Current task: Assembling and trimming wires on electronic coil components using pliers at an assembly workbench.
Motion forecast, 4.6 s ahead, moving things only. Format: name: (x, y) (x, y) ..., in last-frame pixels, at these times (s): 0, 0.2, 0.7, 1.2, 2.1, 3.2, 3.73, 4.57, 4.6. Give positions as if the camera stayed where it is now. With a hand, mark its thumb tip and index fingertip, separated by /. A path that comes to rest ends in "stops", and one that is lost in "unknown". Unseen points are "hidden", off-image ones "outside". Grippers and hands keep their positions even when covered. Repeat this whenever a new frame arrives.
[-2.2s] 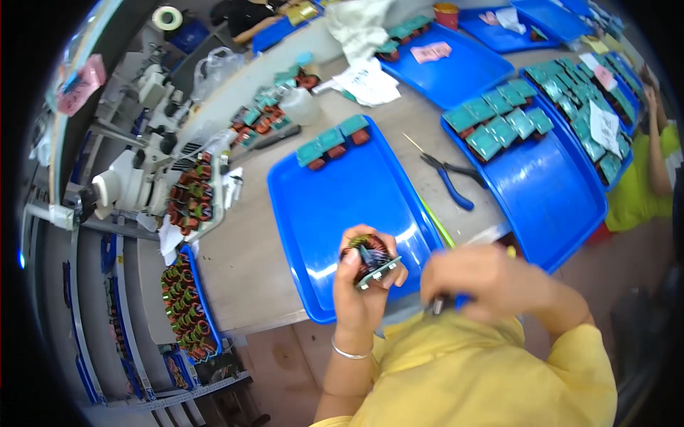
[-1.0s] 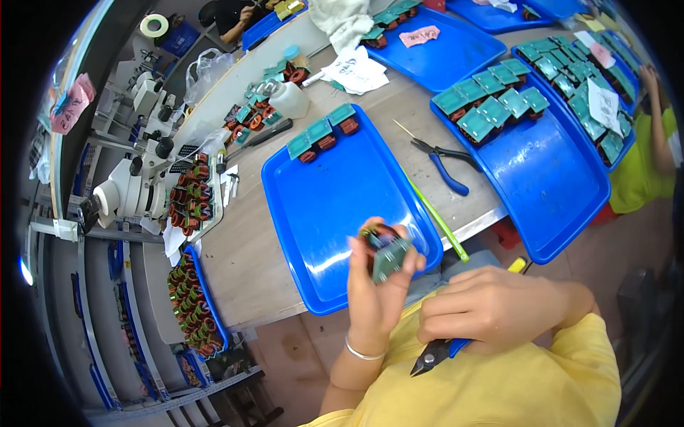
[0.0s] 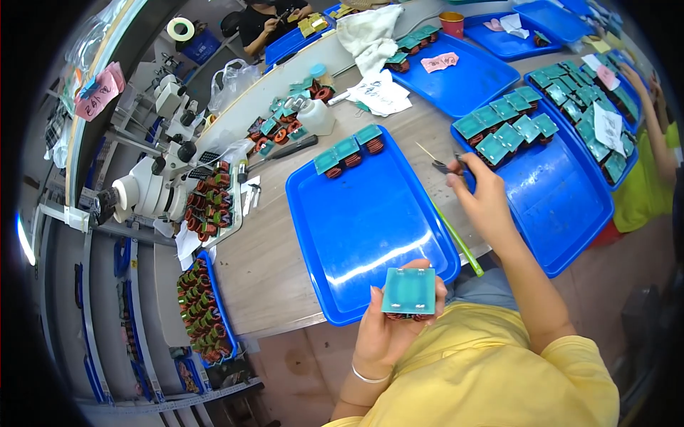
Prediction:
copper coil with green board: (409, 294) (408, 295) (402, 303) (418, 312) (393, 267) (402, 293) (398, 301) (401, 286) (401, 288)
blue-handled wire cutters: (464, 173) (445, 161) (440, 166) (435, 191) (485, 202) (499, 298) (516, 249) (455, 292) (455, 296)
yellow utility knife: (459, 269) (451, 241) (428, 177) (429, 179) (474, 232) (482, 306) (504, 275) (448, 194) (448, 194)
left hand: (363, 285)/(421, 259) (371, 300)/(416, 260) (413, 320)/(408, 263) (429, 347)/(437, 268) (379, 268)/(390, 245) (427, 296)/(389, 254) (420, 299)/(387, 278) (424, 298)/(392, 255) (428, 301)/(392, 256)
right hand: (454, 174)/(456, 169) (439, 166)/(443, 159) (432, 172)/(435, 158) (443, 200)/(442, 183) (469, 223)/(455, 193) (484, 326)/(450, 293) (488, 262)/(472, 217) (446, 303)/(458, 270) (448, 311)/(460, 277)

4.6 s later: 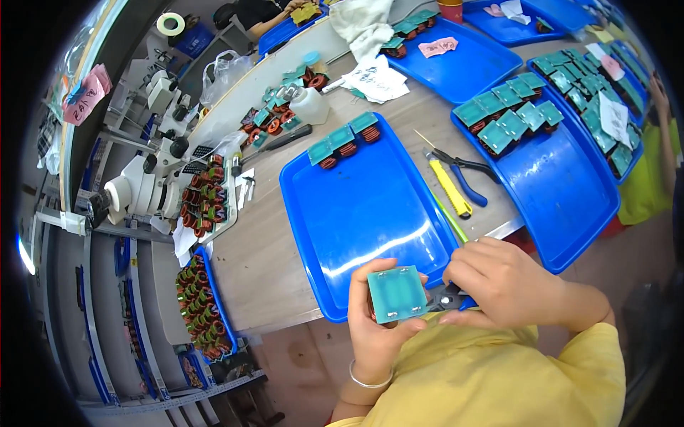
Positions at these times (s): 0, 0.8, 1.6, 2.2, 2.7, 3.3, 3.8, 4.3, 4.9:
copper coil with green board: (397, 295) (196, 365) hidden hidden hidden hidden hidden hidden hidden
copper coil with green board: (366, 127) (366, 127) (366, 127) (366, 127) (366, 127) (366, 127) (366, 127) (327, 195) (326, 247)
copper coil with green board: (323, 154) (323, 154) (323, 154) (323, 154) (333, 156) (348, 111) (360, 117) (376, 122) (376, 122)
copper coil with green board: (343, 141) (343, 141) (343, 141) (351, 146) (357, 149) (371, 116) (386, 118) (400, 119) (400, 119)
blue plastic tray: (366, 212) (366, 212) (366, 212) (366, 212) (357, 236) (343, 247) (345, 248) (287, 306) (364, 402)
blue-handled wire cutters: (454, 301) (501, 237) (477, 233) hidden hidden hidden hidden hidden hidden
left hand: (425, 311)/(388, 258) (196, 364)/(188, 367) (193, 352)/(188, 352) (322, 275)/(308, 257) (303, 279)/(291, 262) (294, 297)/(287, 283) (299, 296)/(290, 282) (255, 365)/(242, 343) (367, 410)/(363, 409)
right hand: (447, 317)/(460, 281) (499, 235)/(505, 235) (465, 245)/(475, 227) (327, 166)/(302, 153) (347, 159)/(321, 152) (367, 116)/(335, 100) (381, 130)/(357, 112) (340, 213)/(314, 177) (352, 256)/(313, 226)

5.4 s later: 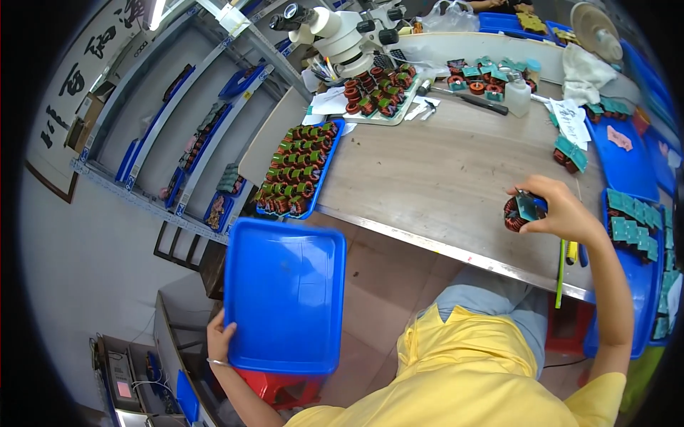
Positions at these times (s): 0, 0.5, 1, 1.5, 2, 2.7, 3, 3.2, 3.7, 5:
copper coil with green board: (525, 210) (545, 241) (532, 232) (530, 258) (526, 269) (534, 260) (530, 269) (529, 275) (539, 282) (540, 288)
blue plastic tray: (284, 296) (365, 206) (372, 188) stops
blue-handled wire cutters: hidden (562, 237) (541, 229) (551, 257) (547, 316) (564, 310) (552, 313) (548, 316) (554, 322) (545, 325)
left hand: (236, 325)/(231, 307) (312, 213)/(312, 201) (420, 255)/(436, 232) (509, 266)/(515, 232) (524, 274)/(529, 244) (533, 276)/(529, 236) (539, 300)/(522, 239) (533, 317)/(527, 246) (539, 325)/(542, 257) (532, 337)/(535, 262)
right hand: (527, 235)/(515, 193) (545, 267)/(540, 223) (530, 248)/(530, 211) (529, 285)/(528, 230) (551, 317)/(537, 318) (554, 329)/(564, 295) (536, 328)/(566, 301) (534, 332)/(565, 307) (540, 338)/(571, 317) (533, 342)/(562, 323)

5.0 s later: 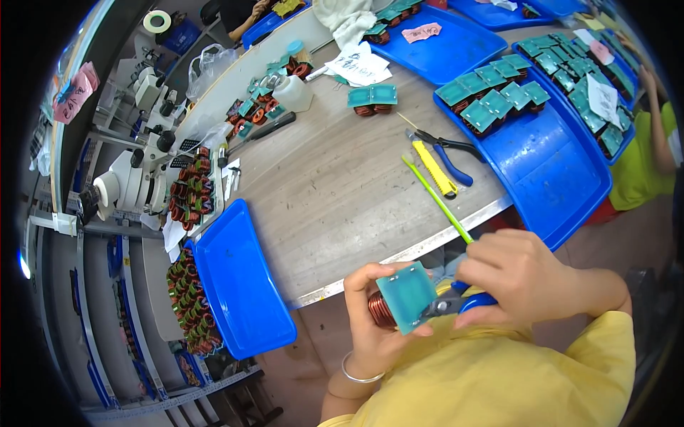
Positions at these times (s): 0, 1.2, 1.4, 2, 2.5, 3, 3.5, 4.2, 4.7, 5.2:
copper coil with green board: (404, 298) (409, 310) (410, 314) (413, 303) (388, 297) (396, 300) (409, 289) (465, 239) (554, 79) (544, 82)
blue-handled wire cutters: (460, 302) (443, 281) (444, 284) (444, 275) (434, 269) (445, 269) (455, 264) (495, 228) (552, 133) (571, 82)
left hand: (444, 337)/(384, 267) (438, 355)/(388, 276) (445, 361)/(396, 281) (448, 337)/(398, 270) (325, 299)/(410, 266) (321, 296)/(420, 273) (355, 299)/(416, 258) (428, 269)/(426, 230) (362, 147)/(348, 130) (391, 115)/(380, 80)
right hand: (458, 327)/(479, 283) (440, 302)/(460, 259) (441, 311)/(465, 260) (443, 300)/(469, 260) (419, 326)/(418, 260) (416, 330)/(427, 264) (416, 315)/(435, 248) (477, 264)/(481, 215) (553, 88)/(568, 77) (559, 81)/(564, 80)

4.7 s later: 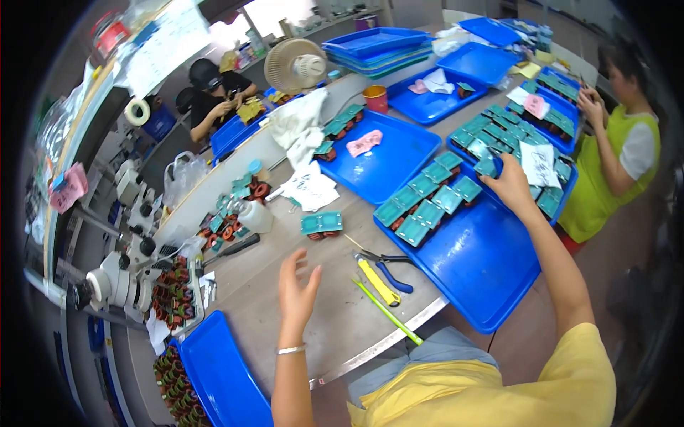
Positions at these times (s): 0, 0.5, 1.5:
copper coil with green board: (486, 168) (475, 177) (475, 177)
copper coil with green board: (312, 226) (321, 222) (375, 363)
blue-handled wire cutters: (479, 232) (503, 165) (422, 321)
left hand: (318, 269)/(305, 254) (341, 234)/(328, 206) (355, 376)/(369, 338)
right hand: (487, 175)/(501, 157) (491, 168)/(496, 164) (403, 367)/(384, 321)

